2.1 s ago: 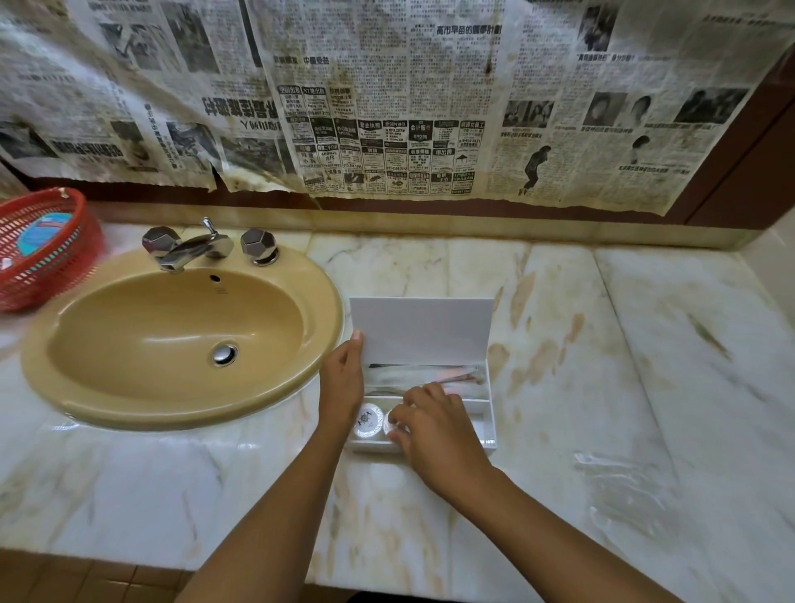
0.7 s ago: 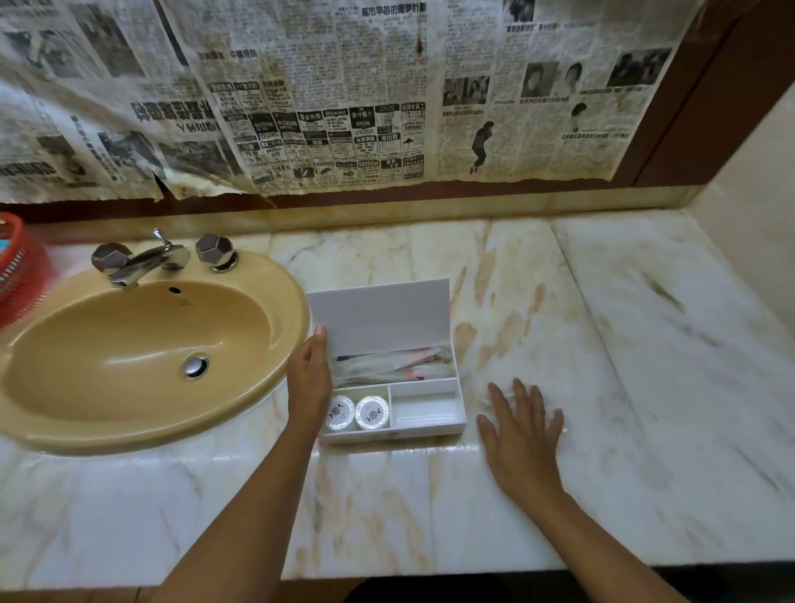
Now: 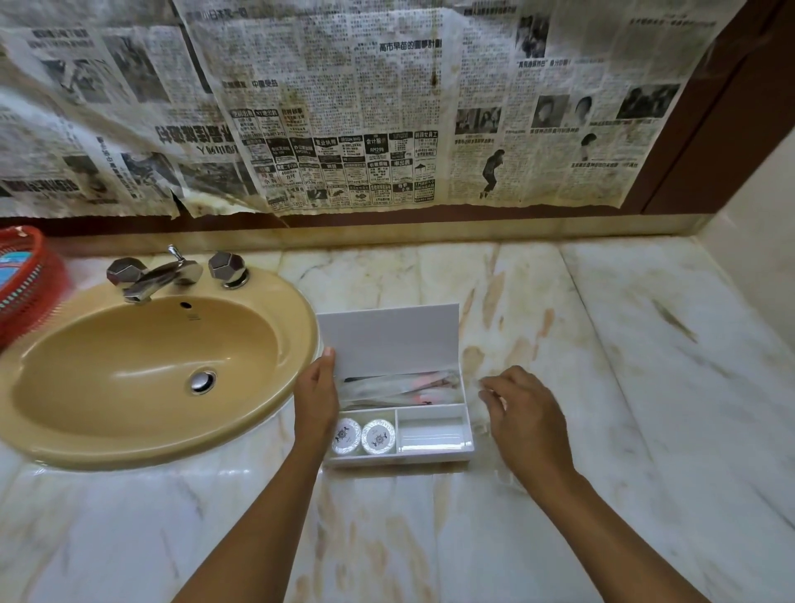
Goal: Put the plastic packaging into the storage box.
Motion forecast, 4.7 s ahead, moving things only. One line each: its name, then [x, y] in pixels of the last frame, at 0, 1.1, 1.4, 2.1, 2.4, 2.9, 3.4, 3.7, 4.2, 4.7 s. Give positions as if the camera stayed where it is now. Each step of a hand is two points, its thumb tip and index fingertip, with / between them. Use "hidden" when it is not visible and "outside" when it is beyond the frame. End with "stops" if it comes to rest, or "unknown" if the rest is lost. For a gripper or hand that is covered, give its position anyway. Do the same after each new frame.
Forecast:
clear plastic packet: hidden hidden hidden hidden [511, 440] [437, 403] [414, 433] [432, 435] stops
right hand: [486, 397]/[480, 391] [513, 417]/[497, 403] [543, 447]/[518, 430] [538, 435]/[518, 418] [538, 445]/[522, 445] [452, 406]/[443, 404] [436, 430]/[417, 423] [439, 417]/[414, 408] [509, 414]/[480, 397] [499, 379]/[491, 376]

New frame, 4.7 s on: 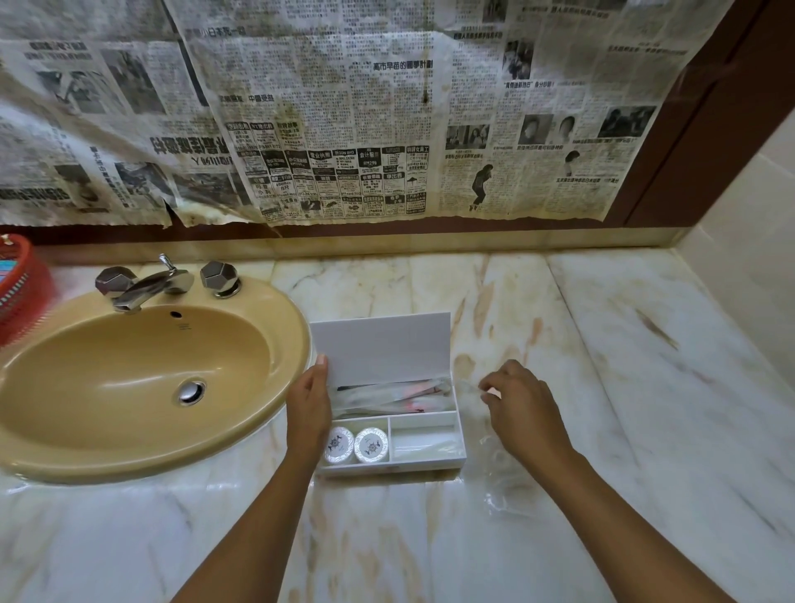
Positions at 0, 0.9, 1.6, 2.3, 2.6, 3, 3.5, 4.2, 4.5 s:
clear plastic packet: hidden hidden hidden hidden [499, 440] [496, 449] [475, 424] [409, 439] [414, 442]
right hand: [490, 386]/[482, 383] [477, 408]/[459, 398] [529, 453]/[506, 450] [530, 446]/[505, 438] [506, 426]/[495, 426] [512, 440]/[502, 447] [484, 419]/[473, 427] [438, 442]/[435, 455] [436, 425]/[422, 419]

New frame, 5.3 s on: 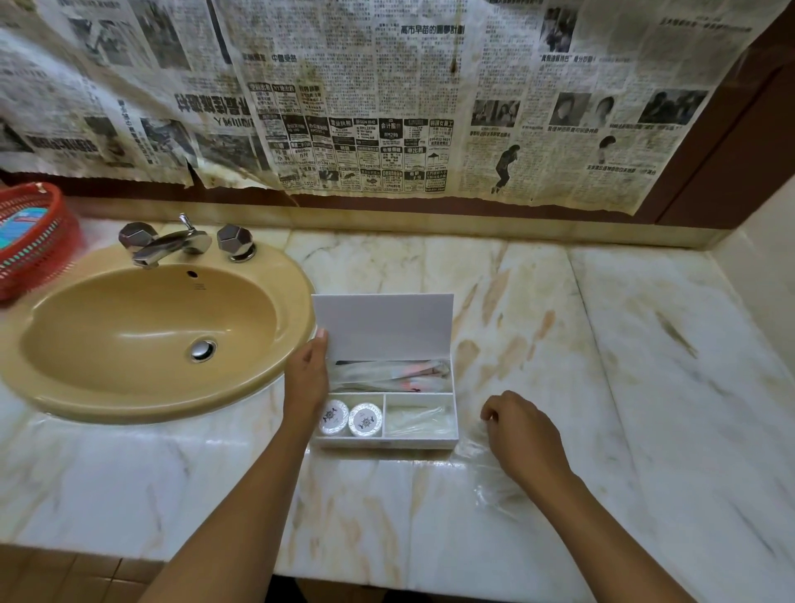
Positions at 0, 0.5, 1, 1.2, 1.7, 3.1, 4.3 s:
clear plastic packet: [481, 426] [404, 409] [399, 417] [398, 420] hidden hidden hidden
clear plastic packet: hidden hidden hidden hidden [479, 423] [431, 383] [412, 419]
right hand: [503, 415]/[484, 414] [420, 401]/[408, 406] [415, 411]/[406, 424] [415, 411]/[397, 406] [507, 420]/[481, 394] [451, 390]/[442, 390] [440, 397]/[426, 390]

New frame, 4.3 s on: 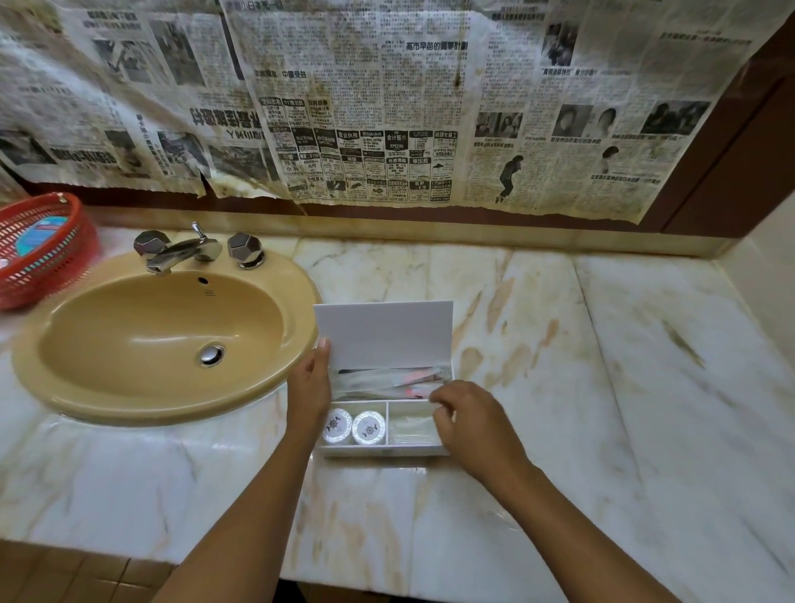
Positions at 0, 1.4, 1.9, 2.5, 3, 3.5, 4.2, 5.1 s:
clear plastic packet: hidden hidden hidden [473, 453] [478, 435] [407, 419] [417, 427] hidden
right hand: [442, 403]/[429, 396] [422, 419]/[397, 411] [431, 406]/[410, 399] [489, 452]/[472, 438] [487, 423]/[486, 432] [411, 418]/[405, 421] [444, 418]/[434, 414] [474, 410]/[461, 412]

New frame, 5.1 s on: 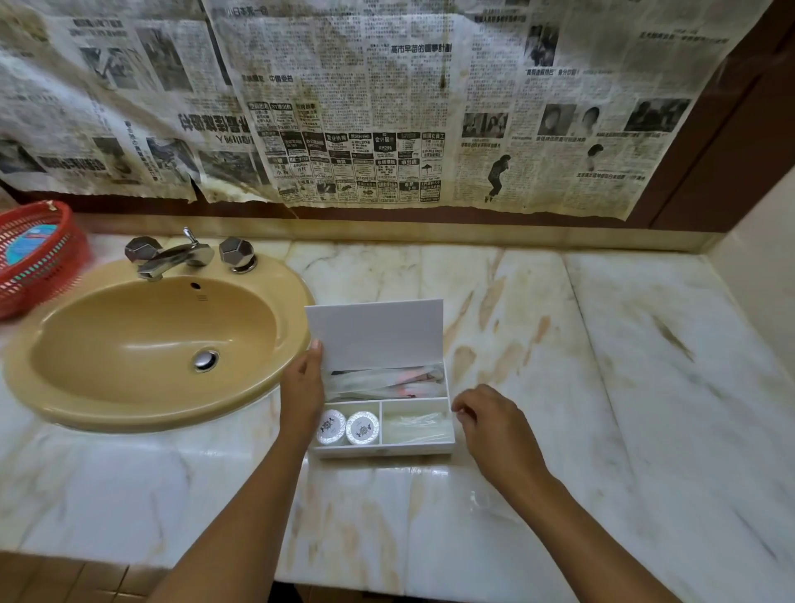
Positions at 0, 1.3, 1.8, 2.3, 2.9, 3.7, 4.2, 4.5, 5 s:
clear plastic packet: hidden hidden [471, 435] [461, 409] [402, 422] [414, 425] hidden hidden hidden
clear plastic packet: hidden hidden hidden hidden hidden [462, 433] [464, 432] [448, 391] [391, 411]
right hand: [466, 407]/[453, 409] [451, 410]/[440, 389] [490, 434]/[484, 451] [470, 395]/[463, 395] [431, 421]/[418, 422] [482, 439]/[472, 417] [491, 420]/[471, 405] [463, 383]/[451, 382] [397, 409]/[381, 406]

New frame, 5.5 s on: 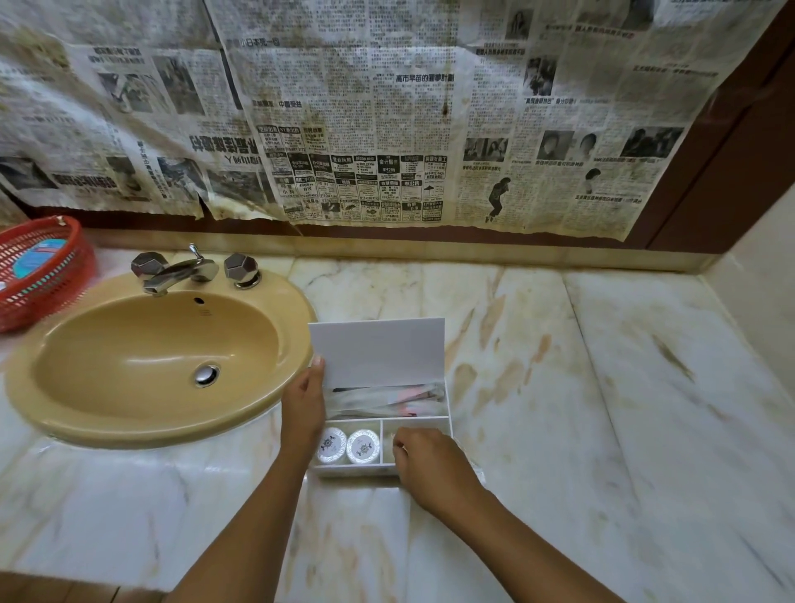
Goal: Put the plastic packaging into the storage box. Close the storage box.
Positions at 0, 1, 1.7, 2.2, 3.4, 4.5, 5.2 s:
white lidded storage box: [380, 409] [380, 409] [380, 409] [380, 409] [380, 409] [378, 428] [382, 425]
clear plastic packet: [394, 445] [415, 444] hidden hidden hidden hidden hidden
clear plastic packet: hidden [464, 451] [398, 436] [406, 448] [406, 448] [406, 448] hidden
left hand: [318, 359]/[340, 366] [319, 358]/[338, 363] [317, 358]/[337, 362] [318, 356]/[336, 361] [318, 357]/[337, 363] [306, 361]/[336, 381] [332, 394]/[326, 381]
right hand: [403, 441]/[400, 450] [481, 461]/[463, 438] [417, 431]/[397, 424] [440, 438]/[420, 429] [428, 425]/[406, 420] [434, 431]/[435, 428] [426, 450]/[434, 420]

